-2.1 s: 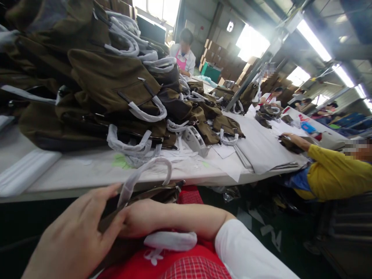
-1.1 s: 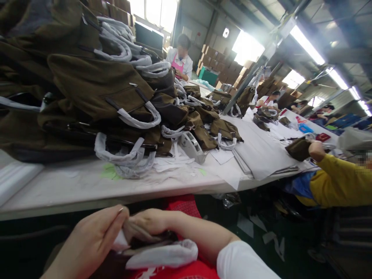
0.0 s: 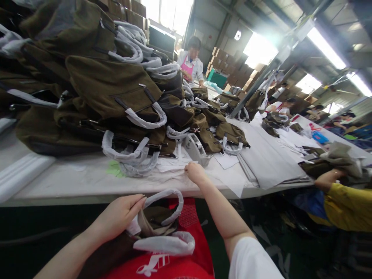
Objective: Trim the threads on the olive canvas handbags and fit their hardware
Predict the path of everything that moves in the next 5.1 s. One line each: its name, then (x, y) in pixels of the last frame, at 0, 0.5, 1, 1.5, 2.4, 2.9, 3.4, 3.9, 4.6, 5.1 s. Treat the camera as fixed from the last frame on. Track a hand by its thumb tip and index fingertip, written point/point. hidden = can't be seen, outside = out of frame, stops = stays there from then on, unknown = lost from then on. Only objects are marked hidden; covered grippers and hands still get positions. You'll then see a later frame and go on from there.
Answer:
olive canvas handbag with wrapped handles: (137, 232) (168, 205) (156, 216) (149, 217) (127, 237) (128, 237) (141, 225) (124, 241) stops
left hand: (149, 198)/(143, 210) (171, 188)/(171, 192) (170, 189)/(169, 194) (157, 196)/(157, 199) (142, 196)/(145, 203) (143, 198)/(143, 209) (143, 201)/(138, 212) (143, 197)/(139, 207) (143, 198)/(139, 210) (139, 206)/(141, 210)
right hand: (187, 171)/(185, 171) (192, 167)/(191, 168) (218, 154)/(217, 156) (183, 183)/(182, 185) (152, 208)/(152, 217) (148, 205)/(151, 214) (145, 208)/(146, 215) (149, 206)/(148, 216) (148, 207)/(148, 217) (144, 208)/(141, 218)

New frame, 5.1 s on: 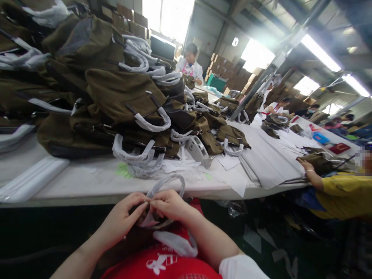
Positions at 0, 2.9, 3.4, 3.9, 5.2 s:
olive canvas handbag with wrapped handles: (137, 235) hidden hidden (162, 192) (136, 222)
coiled black shoulder strap: hidden hidden (154, 126) (157, 124) (163, 161)
olive canvas handbag with wrapped handles: (125, 97) (112, 105) (92, 111) stops
right hand: (153, 207)/(151, 215) (128, 122)/(138, 120) (164, 124)/(162, 121) (164, 123)/(163, 122) (163, 178)/(159, 185)

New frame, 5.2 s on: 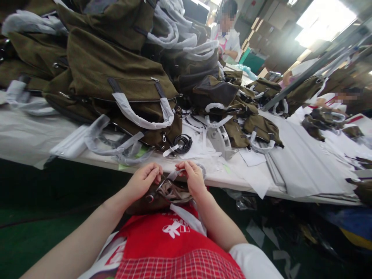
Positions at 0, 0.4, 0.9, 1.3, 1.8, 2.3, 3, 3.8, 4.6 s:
olive canvas handbag with wrapped handles: (156, 198) (158, 198) (156, 199) (154, 198) (158, 197) (156, 194) (158, 195) (162, 195) (166, 196)
coiled black shoulder strap: (183, 144) (183, 144) (183, 144) (183, 144) (183, 144) (182, 150) (183, 150) (183, 155) (183, 155)
left hand: (161, 168)/(161, 174) (162, 167)/(162, 174) (165, 168)/(165, 174) (165, 137)/(162, 134) (167, 140)/(163, 144) (170, 161)/(168, 168) (174, 166)/(171, 166) (177, 168)/(176, 168) (181, 178)/(180, 183)
right hand: (184, 163)/(179, 168) (171, 168)/(168, 172) (166, 178)/(164, 185) (173, 173)/(170, 180) (181, 167)/(176, 173) (172, 167)/(169, 173) (170, 170)/(166, 176) (182, 175)/(180, 166) (181, 180)/(180, 180)

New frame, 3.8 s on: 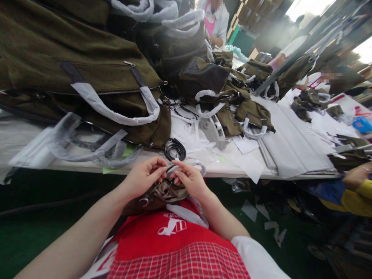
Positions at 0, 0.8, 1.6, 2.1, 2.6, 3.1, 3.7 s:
olive canvas handbag with wrapped handles: (154, 198) (158, 199) (161, 197) (164, 195) (163, 196) (159, 199) (154, 207)
coiled black shoulder strap: (174, 150) (174, 151) (175, 151) (174, 151) (175, 152) (173, 149) (177, 173)
left hand: (168, 168)/(167, 167) (173, 177)/(173, 182) (172, 177)/(173, 176) (169, 181)/(177, 176) (168, 180)/(174, 173) (172, 183)/(165, 176) (163, 189)/(165, 191)
right hand: (174, 173)/(171, 164) (173, 179)/(173, 179) (175, 177)/(172, 179) (172, 181)/(172, 185) (170, 178)/(169, 184) (179, 158)/(174, 158) (190, 193)/(180, 189)

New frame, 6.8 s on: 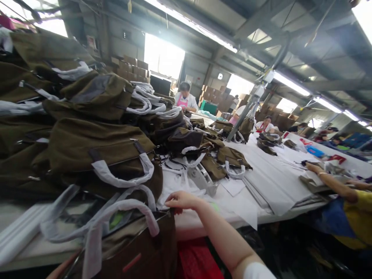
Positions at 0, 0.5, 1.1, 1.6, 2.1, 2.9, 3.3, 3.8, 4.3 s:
olive canvas handbag with wrapped handles: (128, 250) (129, 255) (131, 264) (132, 263) (132, 263) (132, 263) (132, 263) (129, 276) (130, 270)
metal key ring with dark charm: hidden hidden (184, 213) (176, 244) (168, 252) (168, 250) (171, 276) (174, 260) (167, 247)

